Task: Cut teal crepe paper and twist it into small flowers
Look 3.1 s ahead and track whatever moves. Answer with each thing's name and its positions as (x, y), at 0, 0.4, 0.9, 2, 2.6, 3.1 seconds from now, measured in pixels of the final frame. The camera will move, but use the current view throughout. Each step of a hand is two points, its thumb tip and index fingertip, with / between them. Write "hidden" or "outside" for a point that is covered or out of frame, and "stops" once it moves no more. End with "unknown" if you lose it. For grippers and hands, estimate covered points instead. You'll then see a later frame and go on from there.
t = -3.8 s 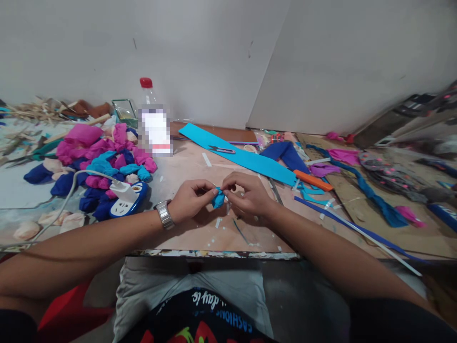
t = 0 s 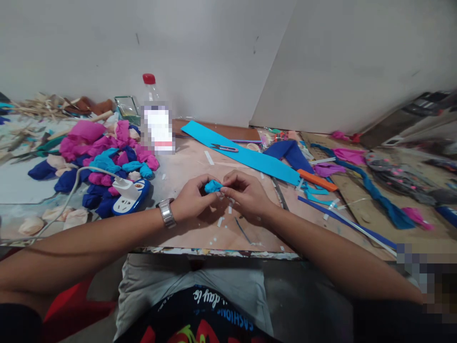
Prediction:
small teal crepe paper flower: (213, 187) (214, 185) (214, 185) (215, 186) (218, 182) (222, 181)
left hand: (223, 194)/(220, 188) (221, 194)/(219, 187) (218, 194)/(217, 182) (221, 195)/(219, 184) (224, 190)/(219, 176) (223, 183)/(213, 185)
right hand: (219, 190)/(226, 188) (218, 193)/(225, 190) (218, 193)/(222, 192) (218, 190)/(222, 189) (224, 190)/(219, 190) (222, 192)/(217, 191)

